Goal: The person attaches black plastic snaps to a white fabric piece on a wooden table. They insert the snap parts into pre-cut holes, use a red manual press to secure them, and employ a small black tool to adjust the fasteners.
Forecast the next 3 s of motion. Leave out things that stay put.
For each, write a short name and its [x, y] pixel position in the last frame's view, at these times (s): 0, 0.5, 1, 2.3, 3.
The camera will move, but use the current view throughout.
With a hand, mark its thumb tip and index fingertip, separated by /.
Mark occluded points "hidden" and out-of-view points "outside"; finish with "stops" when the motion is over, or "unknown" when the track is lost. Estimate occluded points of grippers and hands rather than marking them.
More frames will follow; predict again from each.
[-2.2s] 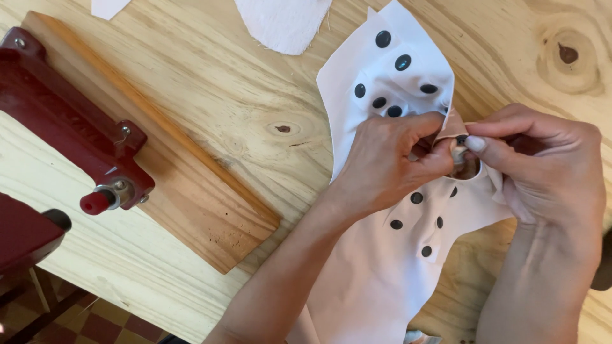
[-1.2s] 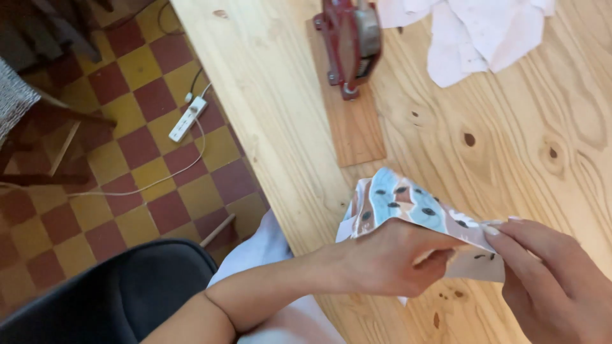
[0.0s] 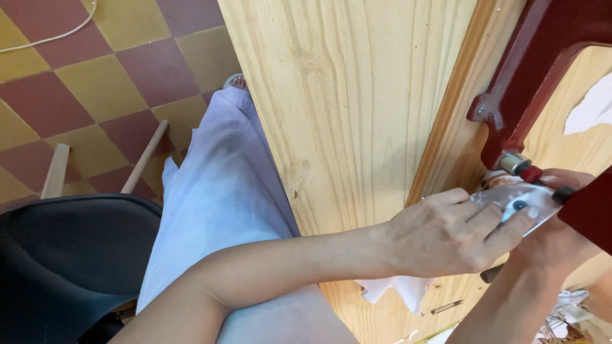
white fabric piece with black snaps: [507, 201] [519, 201] [526, 200] [444, 222] [440, 212]
left hand: [497, 214]/[532, 209] [515, 214]/[544, 202] [519, 209]/[541, 200] [477, 143]/[470, 163] [540, 177]/[558, 154]
right hand: [580, 193]/[548, 187] [571, 185]/[561, 177] [562, 192]/[550, 174] [534, 191]/[547, 189] unknown

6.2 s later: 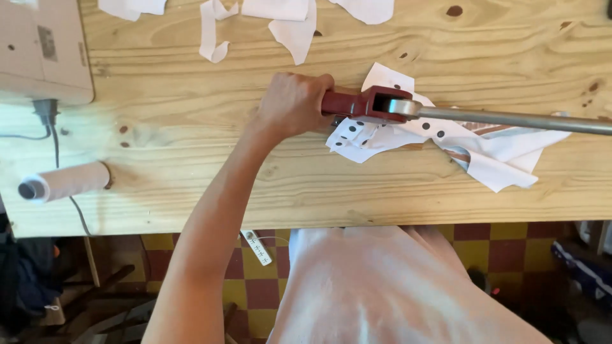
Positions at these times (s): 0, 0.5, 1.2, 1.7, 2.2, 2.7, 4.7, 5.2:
red manual snap press: [354, 103] [337, 140] [329, 127] [332, 123] [333, 118] [330, 121] [339, 96] [331, 125]
left hand: [327, 115]/[322, 99] [321, 98]/[322, 112] [335, 91]/[331, 103] [329, 93]/[334, 102] [335, 84]/[335, 97] [329, 109]/[324, 111] [333, 124]/[334, 99] [322, 123]/[304, 92]

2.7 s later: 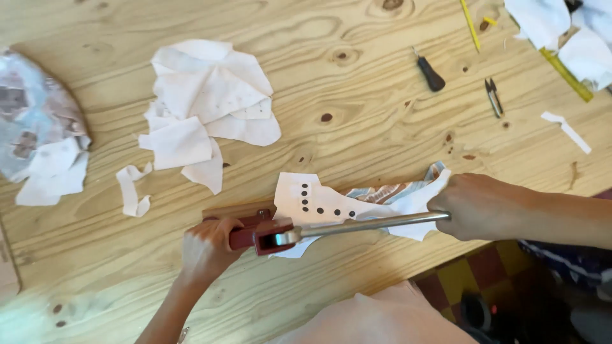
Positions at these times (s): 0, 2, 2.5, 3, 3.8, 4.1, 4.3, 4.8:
white fabric piece with black snaps: [344, 205] [344, 205] [344, 205] [392, 217] [367, 238] [428, 220] [438, 247] [437, 274]
red manual snap press: [251, 232] [257, 218] [248, 262] [242, 247] [247, 241] stops
left hand: [242, 228]/[237, 232] [251, 237]/[243, 219] [241, 239]/[214, 225] [276, 217]/[271, 213] [304, 232]/[296, 249] [400, 245]/[398, 245] [429, 250]/[422, 251] [429, 310]/[428, 292]

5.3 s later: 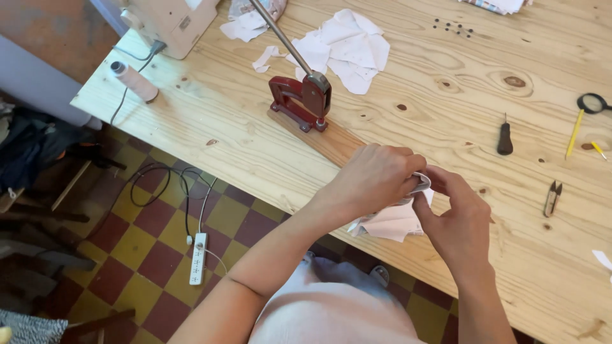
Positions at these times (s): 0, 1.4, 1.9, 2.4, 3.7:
white fabric piece with black snaps: [394, 212] [504, 155] [510, 150] [478, 210] [410, 178]
left hand: [412, 179]/[412, 177] [475, 103]/[466, 108] [456, 94]/[458, 105] [421, 142]/[421, 140] [427, 208]/[431, 208]
right hand: [417, 192]/[424, 169] outside unknown

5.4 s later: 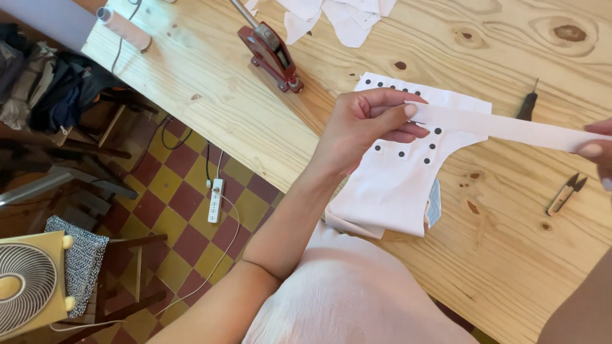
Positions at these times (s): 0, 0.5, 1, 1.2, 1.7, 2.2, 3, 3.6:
narrow white fabric strip: [507, 128] [444, 114] [461, 86] [462, 69] [498, 27] [449, 82] [457, 81] [462, 84]
left hand: [414, 108]/[423, 105] [406, 112]/[406, 116] [424, 92]/[426, 93] [436, 88]/[447, 84] [476, 62]/[484, 63] [435, 106]/[442, 114] [432, 94]/[425, 98] [433, 93]/[425, 93]

